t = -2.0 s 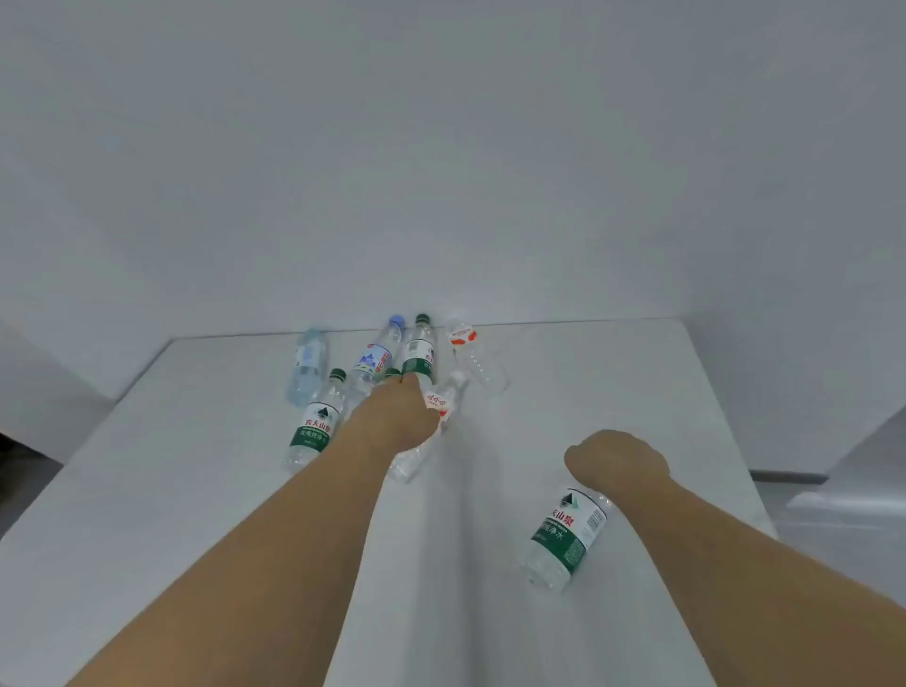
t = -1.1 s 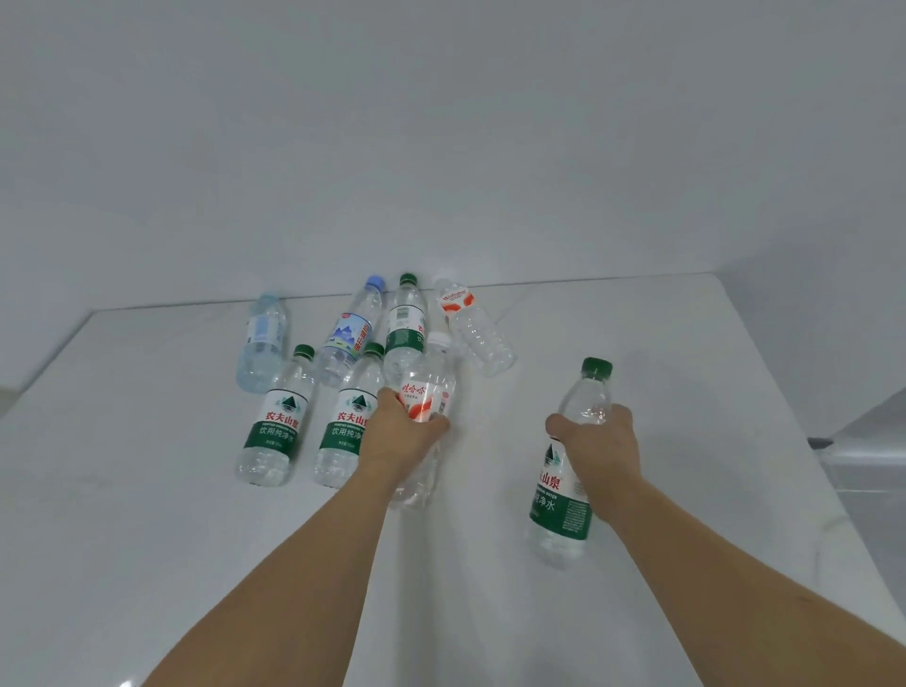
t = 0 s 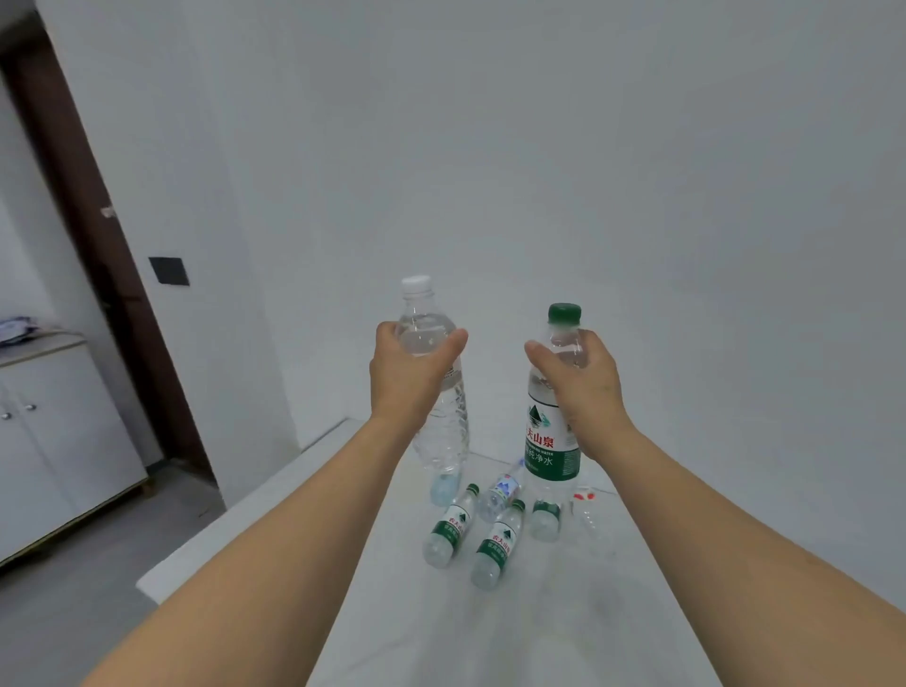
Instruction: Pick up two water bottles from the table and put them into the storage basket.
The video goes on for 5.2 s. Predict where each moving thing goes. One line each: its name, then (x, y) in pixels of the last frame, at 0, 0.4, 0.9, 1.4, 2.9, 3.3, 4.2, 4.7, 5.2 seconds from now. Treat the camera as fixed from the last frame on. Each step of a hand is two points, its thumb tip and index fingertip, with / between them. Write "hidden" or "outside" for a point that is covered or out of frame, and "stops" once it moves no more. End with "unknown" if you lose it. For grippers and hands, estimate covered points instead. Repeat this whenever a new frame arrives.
white-capped clear bottle with red label: (433, 375) (122, 426) outside outside outside outside outside outside outside
green-capped water bottle with green label: (555, 411) (300, 425) (56, 434) outside outside outside outside outside outside
left hand: (464, 333)/(421, 324) (175, 364)/(121, 357) outside outside outside outside outside outside outside
right hand: (527, 342)/(547, 338) (274, 362)/(296, 355) (23, 369)/(46, 363) outside outside outside outside outside outside

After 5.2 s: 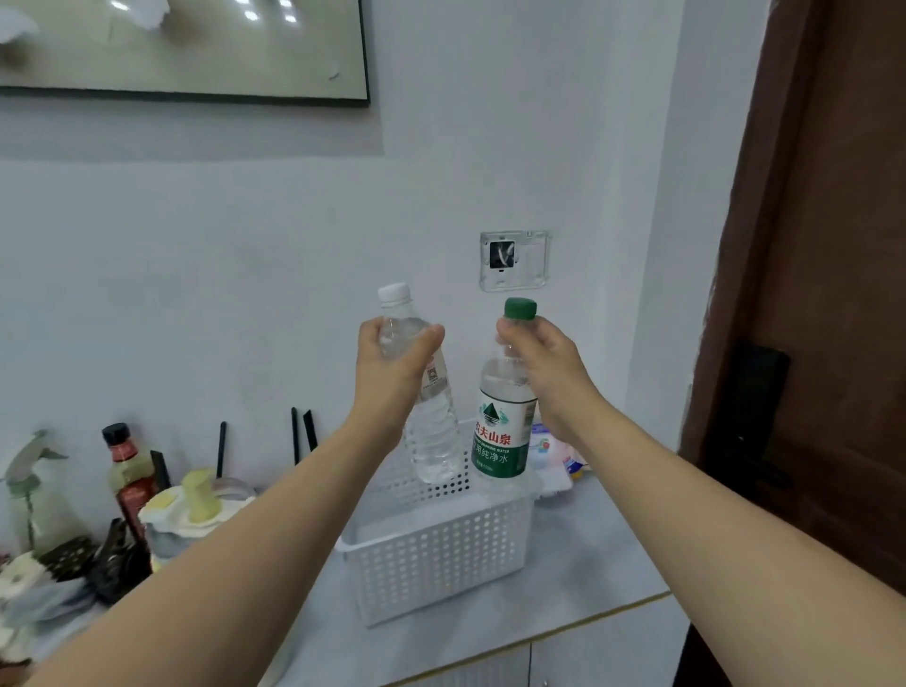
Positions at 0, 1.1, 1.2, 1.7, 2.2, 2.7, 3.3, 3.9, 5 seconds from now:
white-capped clear bottle with red label: (420, 385) (447, 443) (449, 442) (448, 440) (450, 443) (451, 448) hidden hidden hidden
green-capped water bottle with green label: (505, 405) (479, 435) (480, 433) (477, 433) (475, 447) (475, 447) hidden hidden hidden
left hand: (440, 330)/(405, 322) (460, 459)/(430, 426) (458, 464)/(432, 424) (453, 461)/(428, 414) (501, 369)/(493, 352) (712, 402)/(702, 388) unknown
right hand: (499, 320)/(497, 323) (469, 421)/(468, 410) (469, 417)/(468, 407) (469, 415)/(472, 403) (564, 395)/(577, 385) (833, 453)/(872, 418) unknown

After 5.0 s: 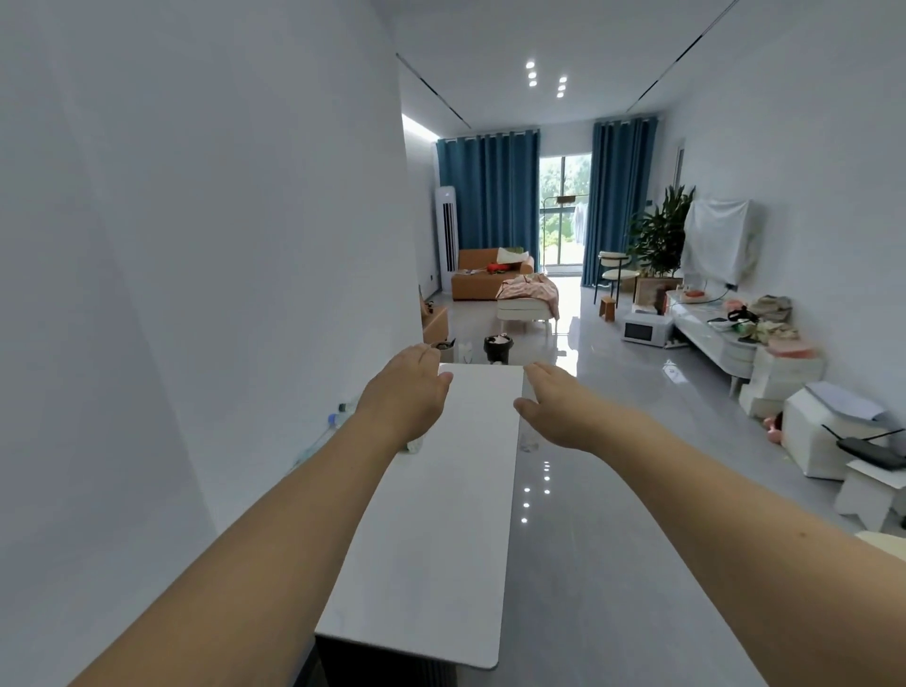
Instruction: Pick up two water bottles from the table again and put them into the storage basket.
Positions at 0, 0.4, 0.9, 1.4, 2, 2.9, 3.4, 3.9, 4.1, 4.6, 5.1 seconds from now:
pale blue water bottle: hidden (330, 455) (330, 455) (330, 455) (330, 455) (330, 455) (330, 455) (330, 455) (343, 454) (338, 455) (345, 376)
blue-capped water bottle with colorful label: hidden (357, 421) (357, 421) (357, 421) (357, 421) (357, 421) (357, 421) (357, 421) (359, 430) (359, 428) (361, 361)
left hand: (445, 367)/(435, 349) (505, 322)/(498, 319) (561, 292)/(552, 287) (556, 278)/(550, 276) (530, 265)/(523, 267) (394, 322)/(375, 323) (354, 362)/(342, 371) (328, 432)/(316, 449) (330, 443)/(315, 458) (326, 442)/(313, 454) (332, 362)/(318, 369)
right hand: (517, 394)/(524, 373) (562, 340)/(567, 322) (612, 306)/(614, 297) (592, 287)/(594, 281) (559, 269)/(559, 269) (420, 313)/(408, 311) (388, 344)/(382, 347) (347, 414)/(345, 410) (339, 425)/(341, 418) (338, 423)/(341, 420) (341, 349)/(343, 351)

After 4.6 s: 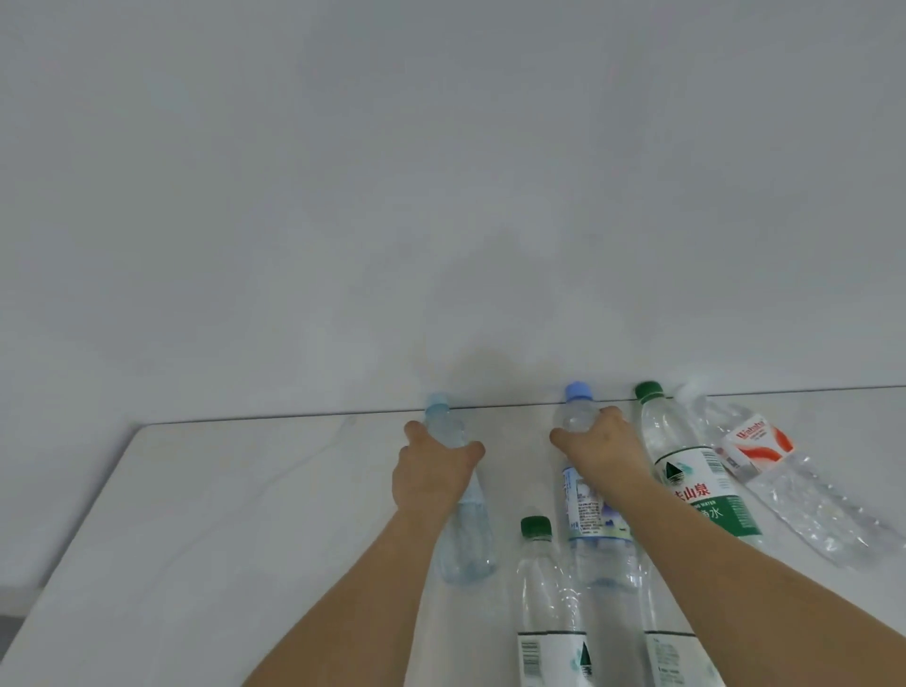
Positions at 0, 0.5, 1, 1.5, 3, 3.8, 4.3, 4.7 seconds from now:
pale blue water bottle: (459, 496) (217, 556) hidden hidden hidden hidden hidden hidden
left hand: (475, 444)/(430, 438) (279, 385)/(198, 359) unknown
right hand: (555, 431)/(591, 424) (533, 322)/(564, 330) unknown

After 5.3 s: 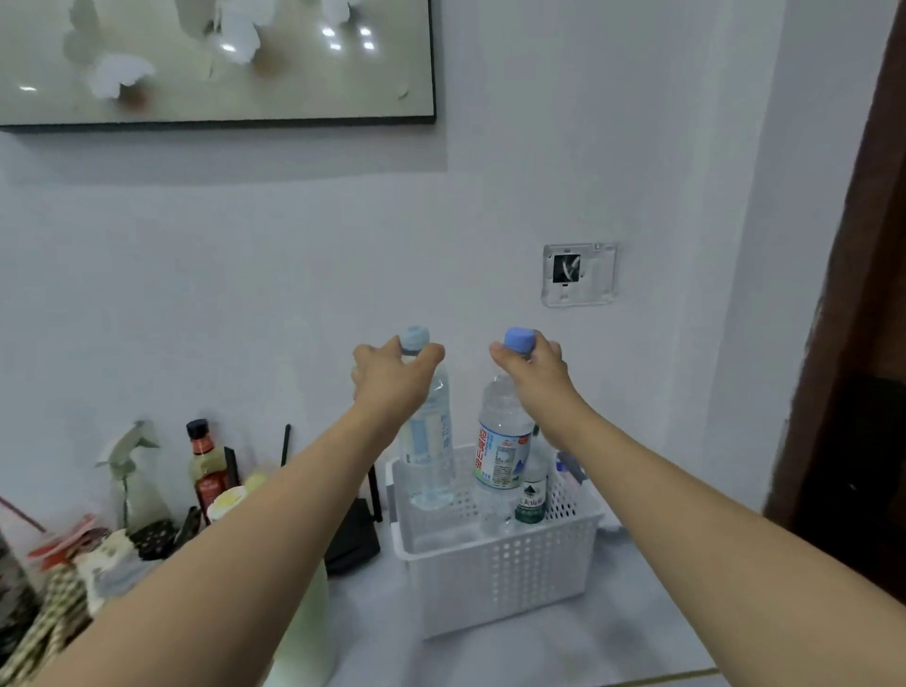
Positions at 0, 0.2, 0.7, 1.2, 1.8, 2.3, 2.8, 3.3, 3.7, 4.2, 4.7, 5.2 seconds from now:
pale blue water bottle: (425, 422) (422, 407) (417, 437) (421, 462) (397, 467) (397, 467) hidden hidden hidden hidden hidden hidden
blue-capped water bottle with colorful label: (504, 432) (475, 425) (452, 450) (453, 464) (435, 452) (435, 452) hidden hidden hidden hidden hidden hidden
left hand: (438, 344)/(426, 349) (442, 367)/(427, 367) (436, 434)/(425, 422) (421, 453)/(415, 444) (446, 403)/(441, 406) (587, 408)/(587, 406) outside unknown
right hand: (495, 340)/(501, 340) (460, 372)/(467, 373) (451, 445)/(453, 428) (448, 456)/(447, 433) (500, 406)/(511, 379) (680, 449)/(715, 418) outside unknown

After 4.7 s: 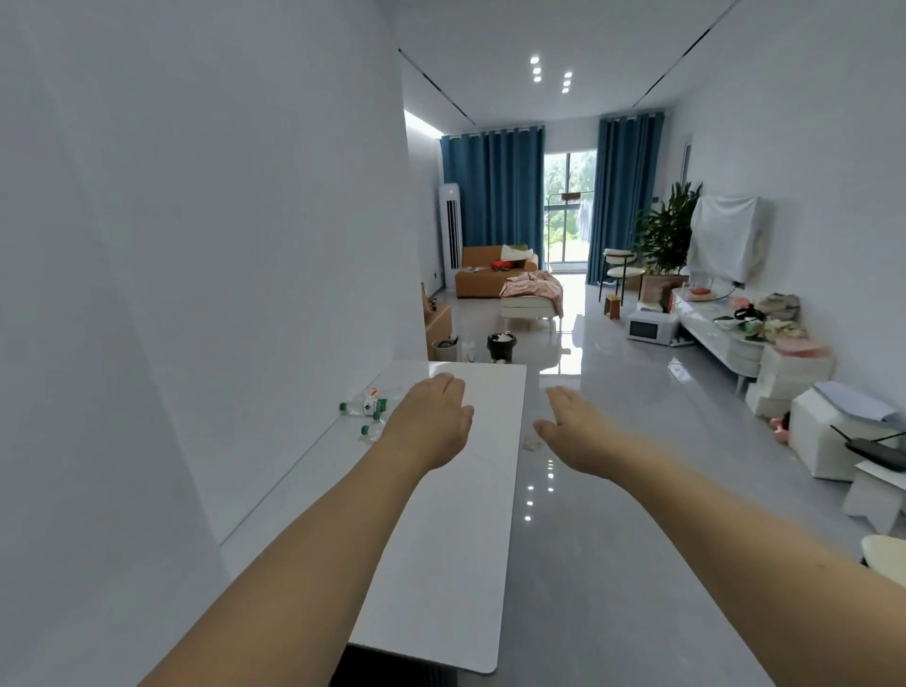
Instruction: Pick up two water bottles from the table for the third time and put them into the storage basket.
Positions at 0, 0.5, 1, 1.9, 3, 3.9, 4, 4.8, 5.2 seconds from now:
green-capped water bottle with green label: (372, 432) (372, 432) (372, 432) (372, 432) (372, 432) (401, 437) (401, 437) (401, 423) (401, 379)
green-capped water bottle with green label: hidden (397, 412) (397, 412) (397, 412) (397, 412) (405, 422) (406, 422) (414, 411) (409, 356)
left hand: (467, 403)/(458, 384) (516, 350)/(509, 339) (552, 304)/(546, 301) (515, 281)/(510, 279) (378, 351)/(366, 360) (375, 422)/(379, 435) (373, 422)/(376, 435) (377, 409)/(373, 416) (379, 356)/(379, 359)
right hand: (537, 416)/(551, 384) (563, 361)/(573, 341) (593, 315)/(598, 300) (540, 284)/(542, 281) (405, 343)/(402, 346) (382, 418)/(385, 420) (381, 418)/(384, 419) (385, 405)/(389, 411) (382, 349)/(387, 350)

